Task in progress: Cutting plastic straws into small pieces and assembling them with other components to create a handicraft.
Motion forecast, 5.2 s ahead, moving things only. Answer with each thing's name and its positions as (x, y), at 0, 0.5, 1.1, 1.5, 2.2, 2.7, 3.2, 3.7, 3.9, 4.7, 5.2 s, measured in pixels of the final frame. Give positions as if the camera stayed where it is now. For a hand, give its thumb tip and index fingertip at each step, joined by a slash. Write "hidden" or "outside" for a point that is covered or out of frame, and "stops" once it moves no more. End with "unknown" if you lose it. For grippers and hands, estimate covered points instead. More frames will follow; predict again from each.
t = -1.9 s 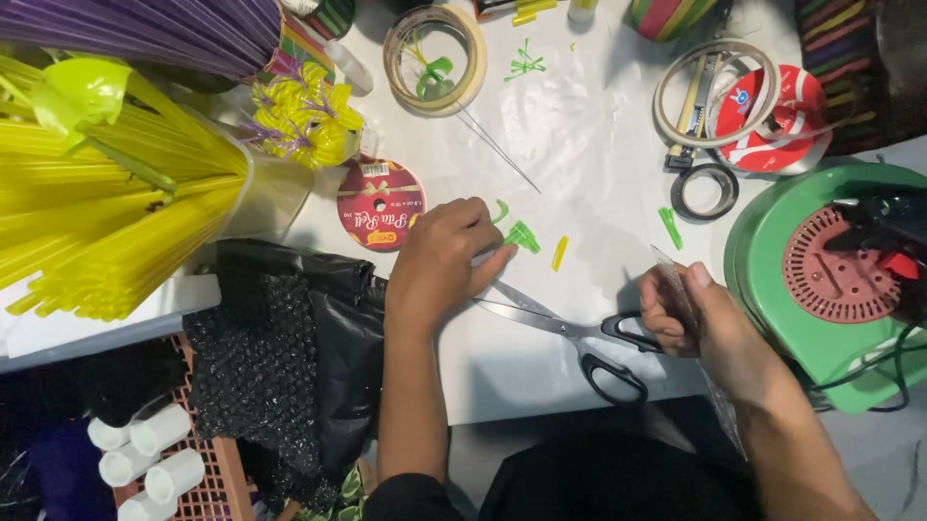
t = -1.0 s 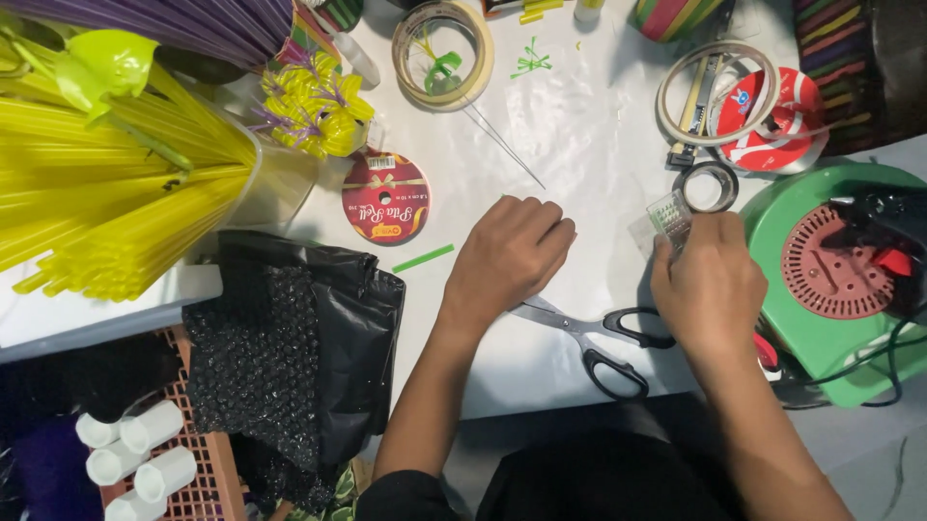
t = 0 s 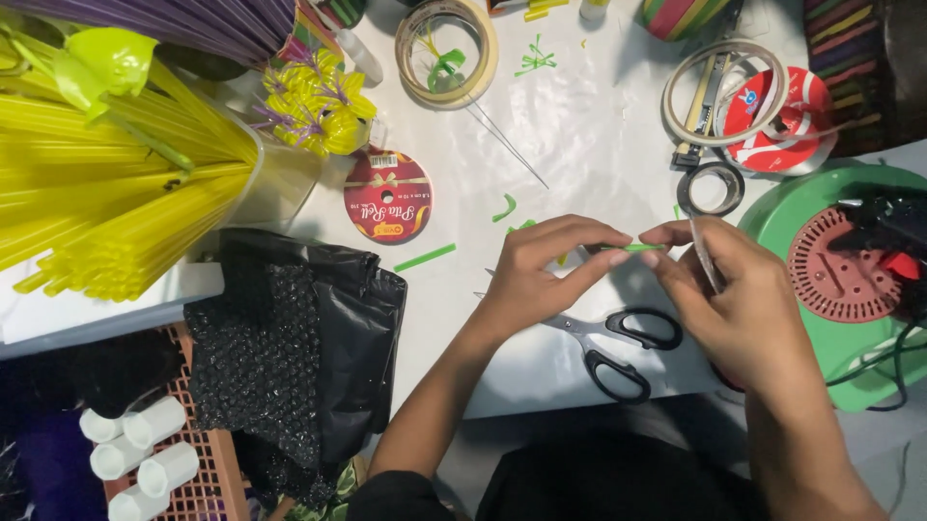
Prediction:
clear plastic ruler: (721, 318) (714, 320) (713, 324) (712, 321) (719, 321) (722, 333) (696, 305) (669, 311) (665, 316) (663, 322) (663, 326)
slit green straw piece: (637, 247) (632, 247) (626, 254) (619, 250) (626, 259) (619, 258) (617, 254) (624, 258) (628, 257) (640, 275) (638, 274)
left hand: (624, 256)/(626, 244) (617, 247)/(621, 242) (610, 250)/(618, 247) (606, 245)/(614, 244) (618, 259)/(623, 252) (616, 252)/(620, 255) (604, 248)/(613, 259) (610, 253)/(619, 259) (612, 255)/(621, 261) (635, 280)/(653, 272) (638, 280)/(643, 281)
right hand: (655, 259)/(657, 242) (643, 256)/(641, 245) (644, 258)/(639, 251) (641, 256)/(635, 247) (639, 262)/(645, 257) (643, 259)/(641, 276) (660, 269)/(664, 250) (631, 263)/(635, 200) (635, 260)/(616, 224) (660, 246)/(650, 290) (665, 247)/(632, 297)

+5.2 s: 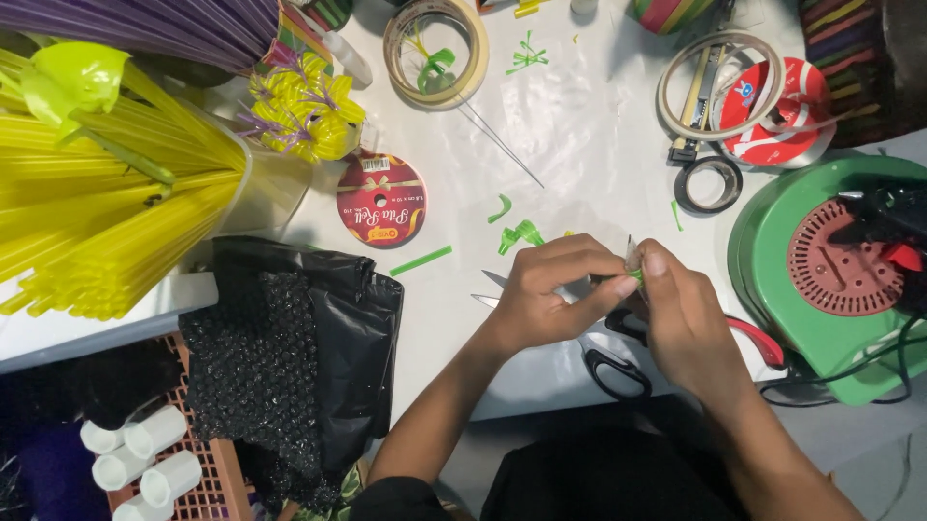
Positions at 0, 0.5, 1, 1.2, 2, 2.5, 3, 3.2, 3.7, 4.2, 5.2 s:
clear plastic ruler: (660, 326) (661, 329) (664, 325) (661, 326) (658, 341) (658, 348) (666, 362) (712, 335) (673, 324) (660, 328) (657, 349)
left hand: (633, 281)/(638, 282) (624, 277)/(640, 279) (620, 286)/(642, 279) (621, 280)/(637, 275) (631, 294)/(649, 293) (628, 284)/(641, 292) (607, 272)/(624, 278) (607, 275)/(607, 283) (613, 270)/(616, 280) (623, 276)/(640, 282) (630, 288)/(644, 294)
right hand: (659, 246)/(628, 296) (639, 266)/(619, 307) (649, 252)/(631, 297) (652, 248)/(632, 299) (644, 258)/(626, 307) (642, 269)/(618, 308) (667, 271)/(649, 329) (737, 240)/(702, 296) (619, 277)/(650, 287) (637, 261)/(629, 297) (638, 254)/(624, 313)

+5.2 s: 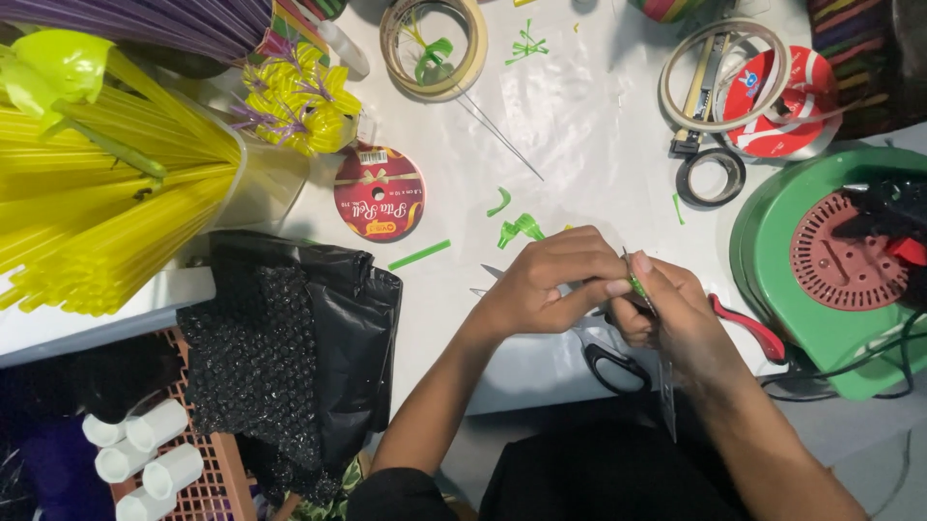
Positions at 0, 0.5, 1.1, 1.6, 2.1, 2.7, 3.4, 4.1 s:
clear plastic ruler: (658, 344) (659, 359) (676, 321) (669, 329) (666, 358) (685, 324) (663, 316) (656, 331)
slit green straw piece: (636, 285) (632, 282) (638, 274) (633, 286) (644, 301) (628, 265) (639, 262) (629, 274)
left hand: (631, 283)/(645, 289) (628, 278)/(640, 285) (616, 273)/(612, 285) (626, 291)/(628, 294) (639, 294)/(650, 302) (604, 263)/(601, 277) (621, 262)/(623, 273) (624, 281)/(640, 286)
right hand: (639, 248)/(625, 308) (643, 259)/(632, 325) (655, 276)/(656, 279) (638, 260)/(660, 303) (647, 259)/(640, 323) (634, 280)/(666, 301) (626, 256)/(634, 273) (631, 252)/(625, 299)

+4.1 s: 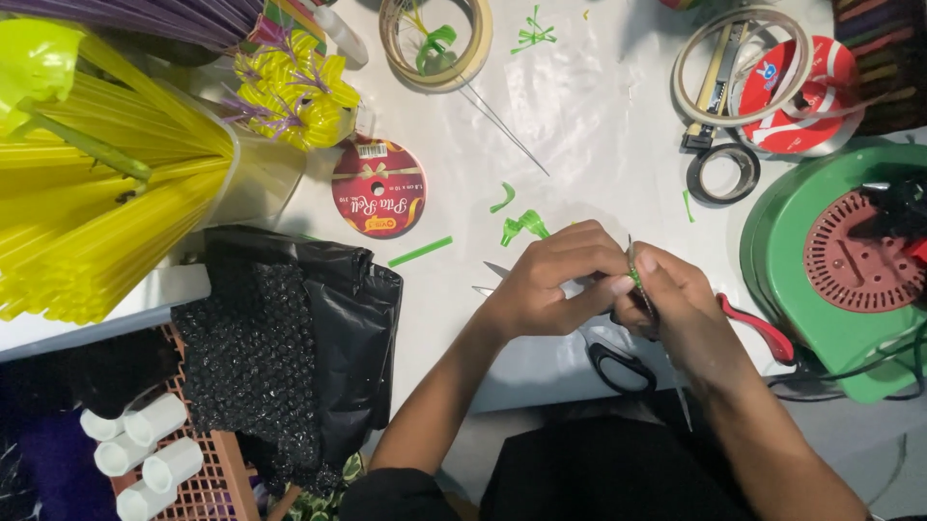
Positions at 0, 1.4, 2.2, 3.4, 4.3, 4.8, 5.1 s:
clear plastic ruler: (660, 333) (657, 364) (677, 332) (684, 373) (667, 334) (664, 382) (678, 387)
slit green straw piece: (634, 275) (629, 275) (647, 285) (653, 296) (634, 276) (642, 294) (652, 301)
left hand: (630, 283)/(646, 288) (626, 276)/(637, 289) (624, 292)/(625, 304) (631, 302)/(640, 317) (627, 290)/(634, 302) (629, 299)/(638, 317) (616, 311)/(637, 316)
right hand: (636, 252)/(630, 300) (640, 274)/(622, 321) (633, 299)/(654, 299) (665, 253)/(659, 329) (648, 264)/(643, 301) (655, 264)/(633, 329) (669, 265)/(652, 343)

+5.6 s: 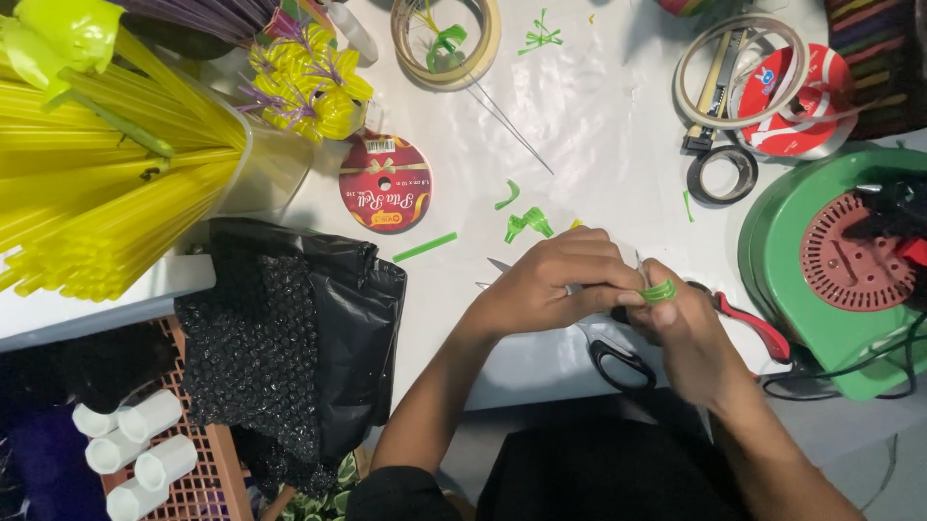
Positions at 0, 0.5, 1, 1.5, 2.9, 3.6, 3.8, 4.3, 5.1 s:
clear plastic ruler: (676, 347) (668, 338) (695, 369) (735, 336) (736, 325) (692, 330) (687, 325) (682, 328) (731, 337)
slit green straw piece: (658, 292) (639, 274) (651, 290) (661, 276) (664, 285) (661, 264) (657, 264) (647, 268) (560, 167)
left hand: (638, 296)/(651, 303) (637, 294)/(642, 302) (622, 295)/(639, 298) (629, 290)/(643, 276) (634, 290)/(641, 280) (638, 274)/(644, 269) (639, 274)/(642, 272) (644, 280)/(653, 283) (538, 185)/(542, 168)
right hand: (655, 294)/(636, 311) (647, 268)/(635, 304) (681, 258)/(699, 320) (703, 269)/(673, 274) (687, 281)/(682, 284) (693, 256)/(650, 271) (665, 261)/(653, 286) (660, 259)/(643, 286) (695, 266)/(682, 287)

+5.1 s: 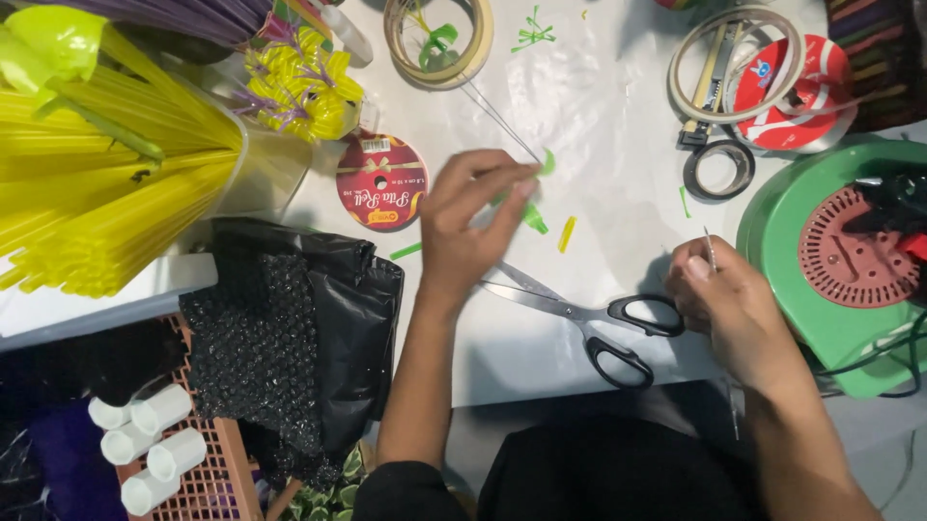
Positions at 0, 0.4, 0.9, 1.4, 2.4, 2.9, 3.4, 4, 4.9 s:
clear plastic ruler: (721, 333) (706, 340) (712, 309) (696, 292) (611, 160) stops
slit green straw piece: (546, 164) (533, 184) (520, 179) stops
short yellow straw piece: (566, 234) (566, 234) (572, 219) (579, 200) (567, 181) (630, 241) (642, 266) (623, 285) (610, 282)
left hand: (528, 181)/(532, 164) (523, 193)/(525, 191) (582, 239)/(570, 225) (576, 205)/(586, 181) (572, 193)/(578, 166) (613, 237)/(627, 218) (632, 284)/(636, 239) (602, 288)/(613, 256) (595, 288)/(607, 260)
right hand: (689, 262)/(678, 283) (668, 269)/(663, 292) (686, 243)/(700, 227) (647, 225)/(696, 169) (615, 140)/(612, 130) (645, 262)/(663, 235) (662, 281)/(693, 264) (648, 296)/(665, 267) (635, 294)/(659, 266)

